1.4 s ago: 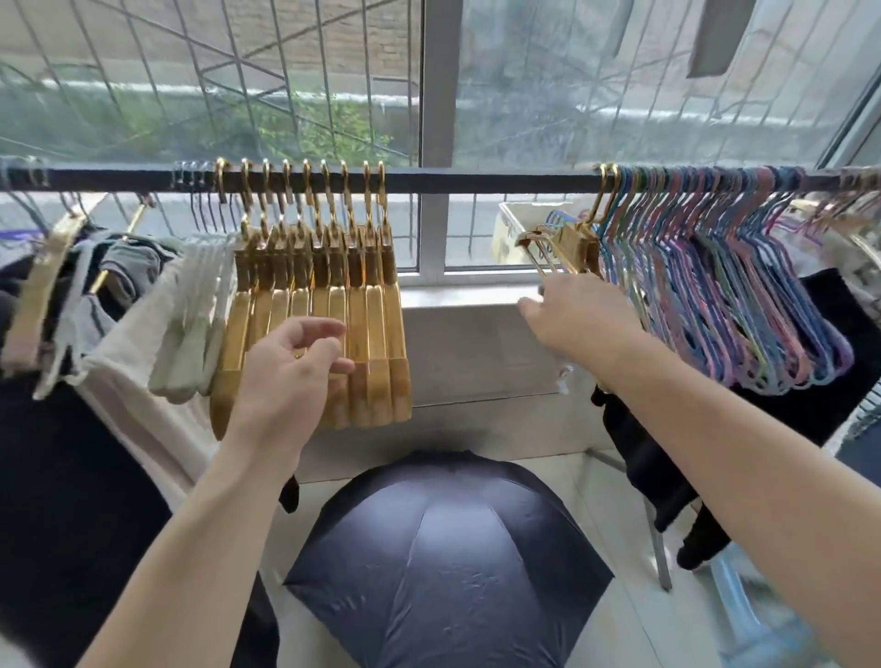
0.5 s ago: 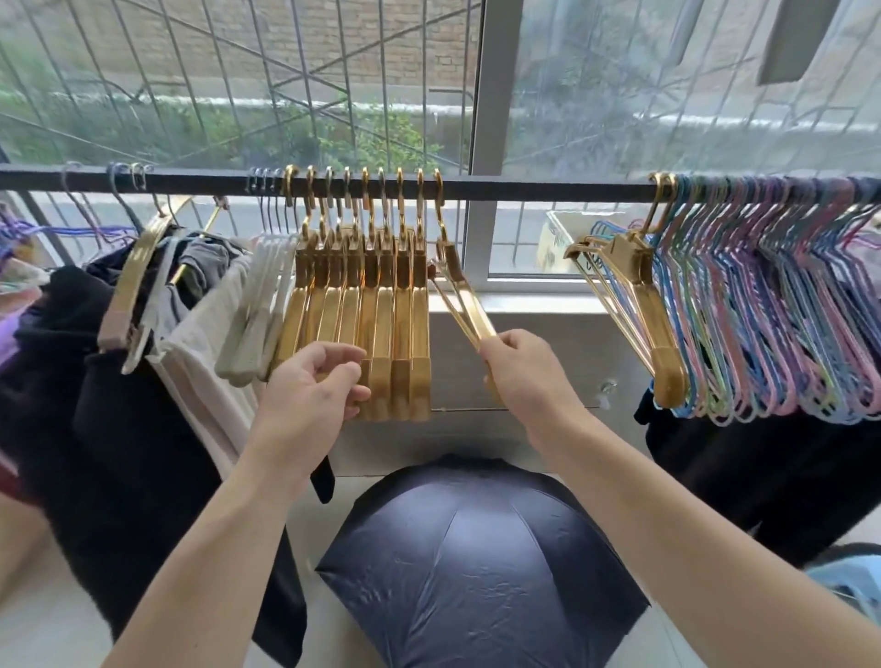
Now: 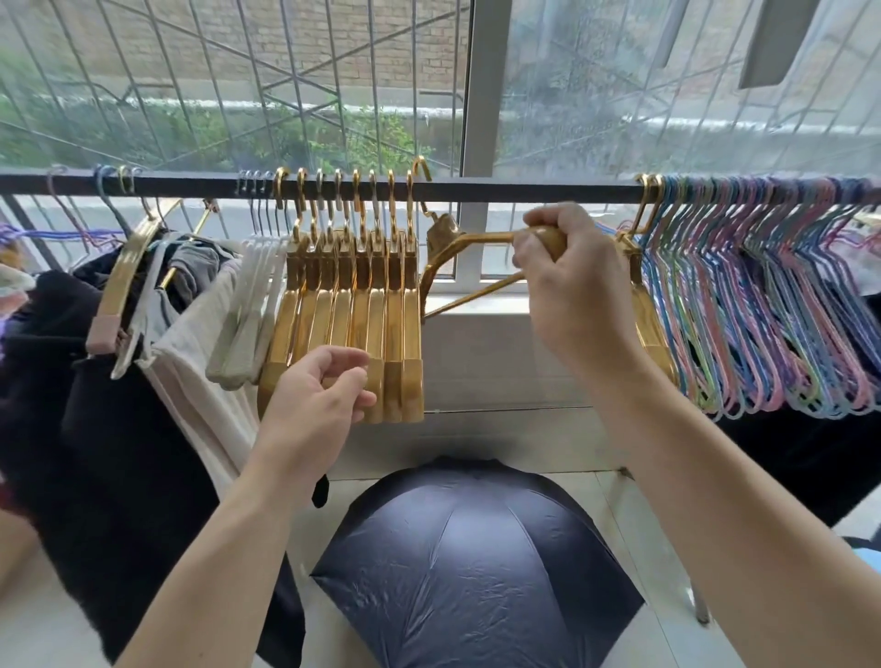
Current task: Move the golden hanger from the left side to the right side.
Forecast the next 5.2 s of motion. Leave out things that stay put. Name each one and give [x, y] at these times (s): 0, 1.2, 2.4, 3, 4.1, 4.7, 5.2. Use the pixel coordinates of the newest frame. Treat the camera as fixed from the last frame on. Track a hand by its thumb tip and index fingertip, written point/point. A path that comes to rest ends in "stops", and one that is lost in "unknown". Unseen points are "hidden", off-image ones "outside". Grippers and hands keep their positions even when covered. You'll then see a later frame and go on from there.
golden hanger: [452, 248] [463, 511] [579, 315] [600, 255] [608, 263] [599, 262] [599, 262]
left hand: [358, 369]/[372, 359] [382, 624]/[377, 641] [511, 450]/[532, 442] [435, 396]/[450, 394] [431, 401]/[447, 397] [392, 412]/[409, 410] [373, 418]/[392, 416]
right hand: [524, 230]/[523, 219] [607, 457]/[583, 475] [592, 390]/[591, 397] [625, 294]/[630, 320] [631, 331]/[644, 318] [453, 358]/[450, 350] [410, 357]/[433, 332]

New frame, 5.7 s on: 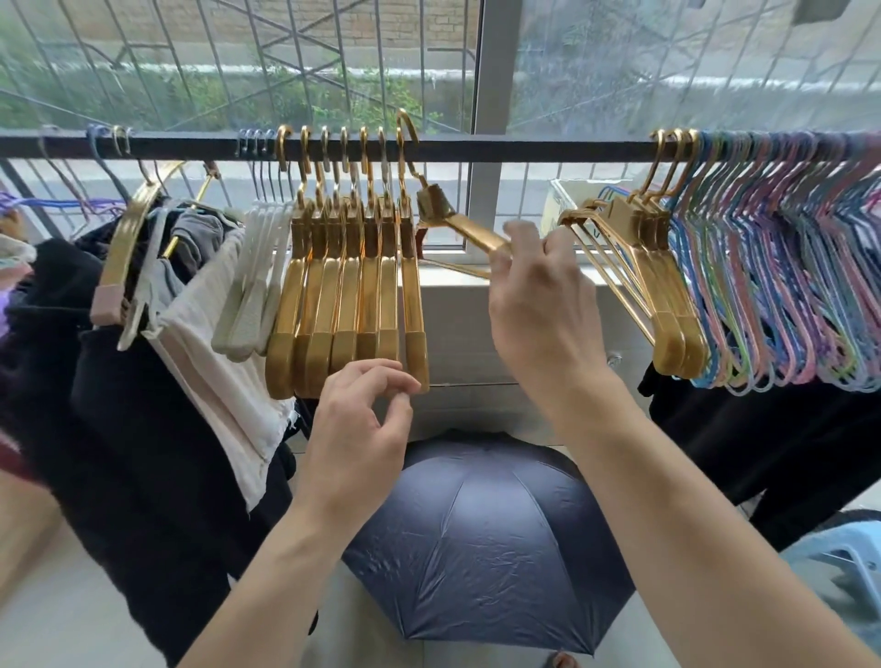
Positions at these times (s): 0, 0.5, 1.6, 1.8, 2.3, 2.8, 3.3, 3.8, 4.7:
golden hanger: [446, 216] [489, 339] [451, 477] [484, 425] [549, 324] [619, 202] [616, 222] [610, 226] [608, 225]
left hand: [402, 392]/[425, 392] [446, 460]/[459, 459] [388, 540]/[374, 553] [433, 509]/[424, 520] [524, 488]/[528, 447] [451, 357]/[465, 344] [439, 367]/[453, 353] [442, 370]/[455, 356] [445, 385]/[461, 372]
right hand: [504, 240]/[508, 225] [540, 333]/[543, 342] [516, 529]/[511, 533] [447, 498]/[431, 514] [537, 411]/[533, 417] [653, 268]/[663, 287] [645, 293]/[633, 266] [637, 305]/[645, 271] [611, 361]/[641, 310]

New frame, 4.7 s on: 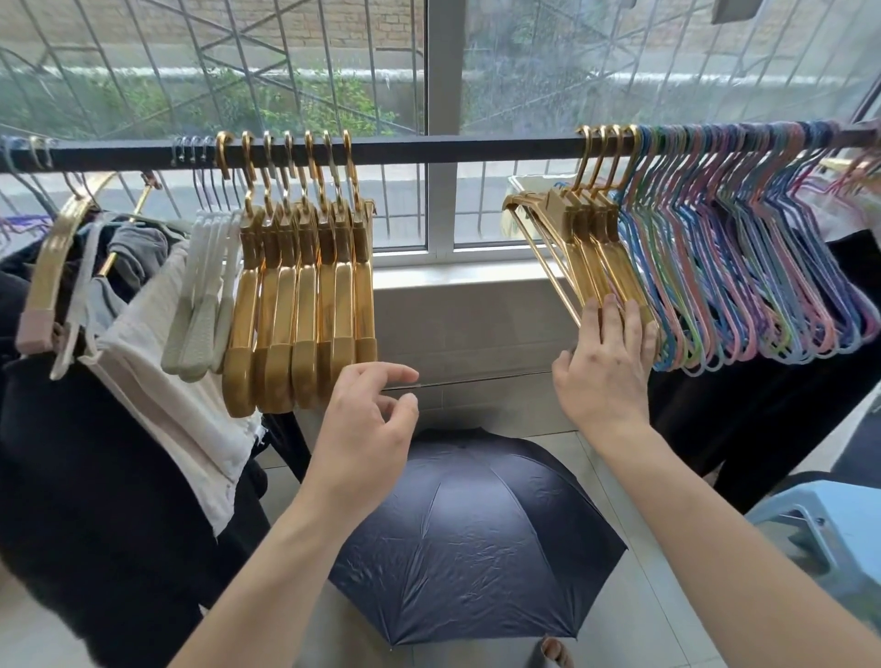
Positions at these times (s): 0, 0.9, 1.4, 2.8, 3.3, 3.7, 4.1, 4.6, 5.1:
golden hanger: [361, 242] [361, 242] [369, 243] [395, 535] [395, 498] [427, 433] [441, 374] [504, 234] [533, 213]
left hand: [407, 390]/[422, 376] [306, 399]/[317, 380] [325, 390]/[335, 374] [321, 667]/outside [297, 604]/[293, 613] [363, 513]/[361, 519] [462, 509]/[442, 475] [429, 351]/[446, 348] [414, 342]/[434, 342]
right hand: [570, 352]/[596, 302] [362, 345]/[390, 335] [391, 333]/[412, 282] [524, 473]/[509, 488] [537, 489]/[529, 499] [477, 488]/[473, 497] [424, 454]/[424, 469] [527, 321]/[531, 337] [563, 275]/[564, 289]

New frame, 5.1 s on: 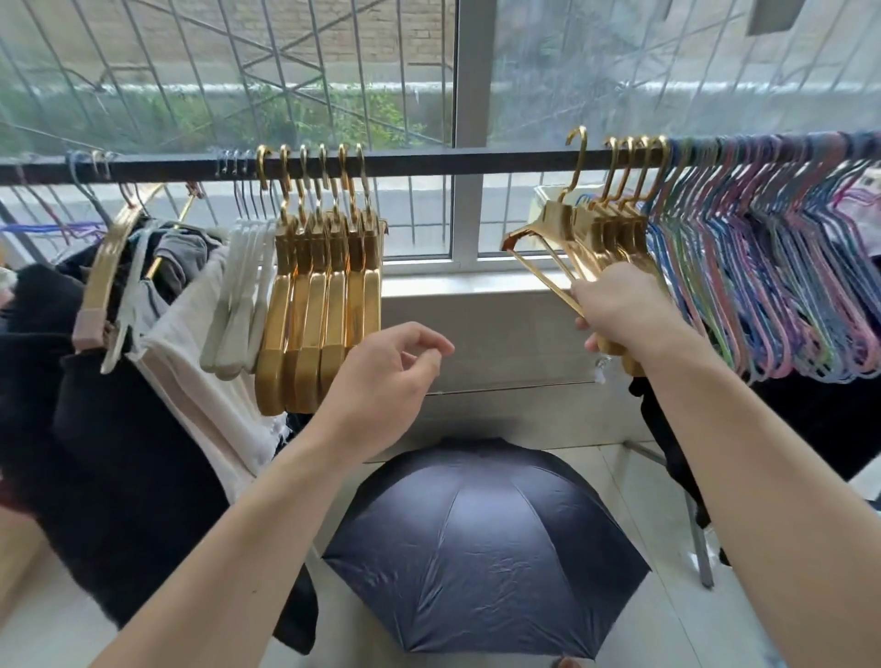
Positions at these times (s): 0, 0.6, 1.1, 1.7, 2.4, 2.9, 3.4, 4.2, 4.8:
golden hanger: [559, 225] [575, 234] [567, 231] stops
golden hanger: [372, 251] [372, 251] [372, 251] [372, 251] [389, 251] [400, 233] [446, 283] [446, 547] [435, 435]
left hand: [438, 349]/[458, 349] [427, 357]/[441, 340] [394, 360]/[405, 342] [314, 375]/[332, 364] [321, 361]/[340, 352] [332, 364]/[350, 354] [391, 404]/[409, 403] [355, 646]/[350, 667] [440, 546]/[433, 537]
right hand: [589, 286]/[589, 300] [600, 289]/[596, 279] [536, 321]/[538, 311] [359, 349]/[385, 336] [410, 331]/[432, 286] [474, 220]/[493, 198] [487, 233]/[500, 227] [594, 509]/[573, 523] [433, 515]/[428, 509]

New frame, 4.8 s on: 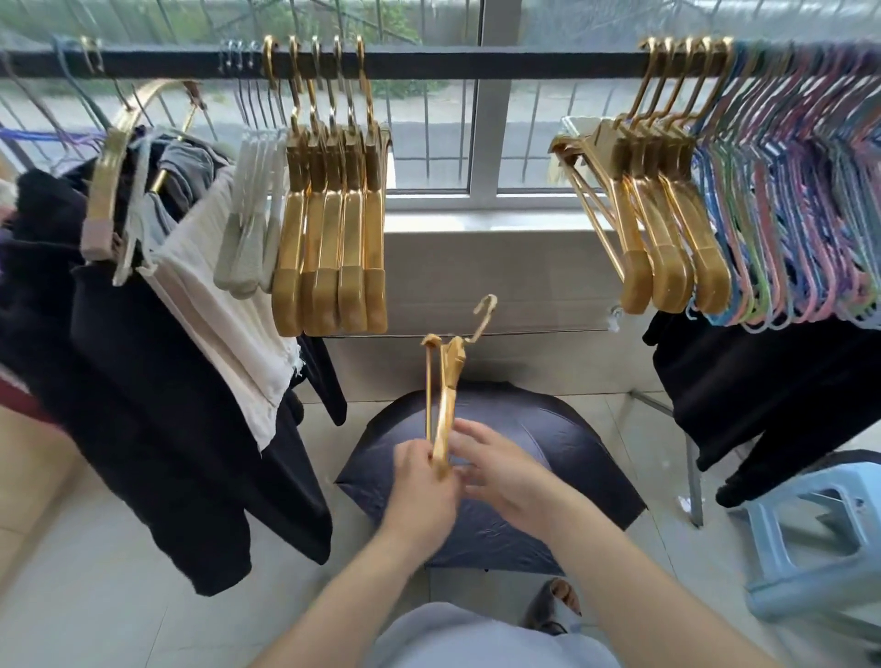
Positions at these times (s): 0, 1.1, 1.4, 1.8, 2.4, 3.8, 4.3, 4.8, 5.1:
golden hanger: [452, 362] [596, 149] [597, 129] [590, 154] stops
golden hanger: [373, 168] [373, 168] [373, 168] [373, 168] [373, 168] [390, 148] [444, 225] [428, 427] [432, 436]
left hand: [452, 468]/[445, 459] [447, 331]/[464, 323] [450, 338]/[467, 336] [438, 346]/[457, 342] [442, 357]/[460, 353] [379, 354]/[396, 349] [394, 378]/[412, 377] [383, 505]/[345, 494] [352, 515]/[345, 544]
right hand: [447, 438]/[442, 433] [621, 237]/[625, 246] [630, 187]/[634, 208] [619, 217]/[626, 215] [609, 264]/[625, 237] [436, 217]/[442, 195] [500, 215]/[502, 211] [533, 402]/[530, 410] [567, 411]/[556, 419]

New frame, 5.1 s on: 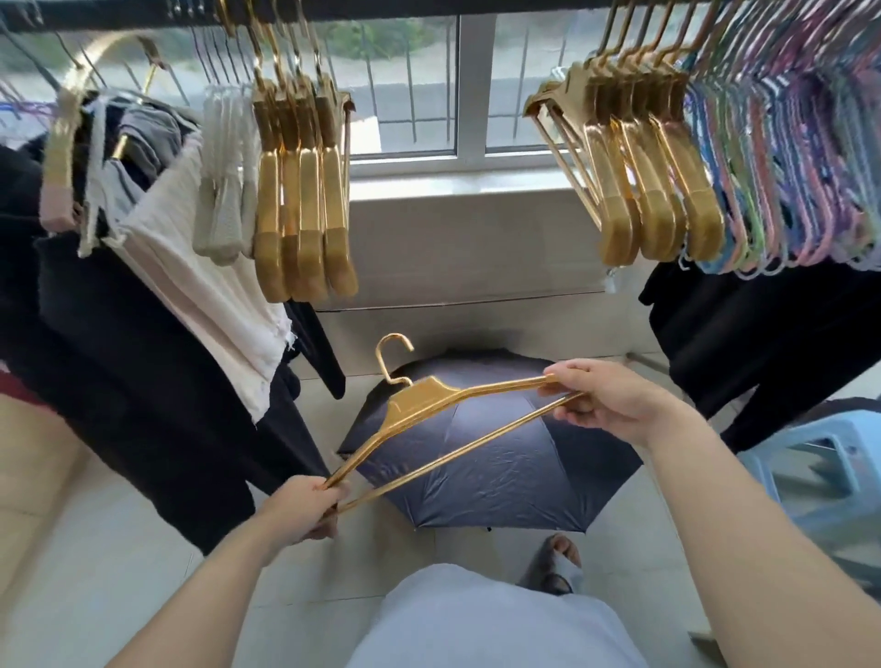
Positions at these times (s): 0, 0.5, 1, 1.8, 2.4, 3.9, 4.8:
golden hanger: [420, 402] [411, 320] [448, 238] [564, 65] [561, 92] [552, 83] [552, 83]
golden hanger: [329, 121] [329, 121] [329, 121] [329, 121] [329, 121] [329, 121] [330, 94]
left hand: [346, 483]/[341, 512] [393, 418]/[382, 431] [458, 388]/[459, 347] [366, 217]/[389, 207] [372, 232]/[396, 229] [295, 257]/[319, 252] [292, 274]/[317, 266]
right hand: [554, 370]/[544, 380] [461, 405]/[456, 419] [463, 320]/[464, 335] [593, 131]/[594, 167] [576, 163]/[590, 197] [346, 231]/[362, 224] [399, 139]/[390, 102]

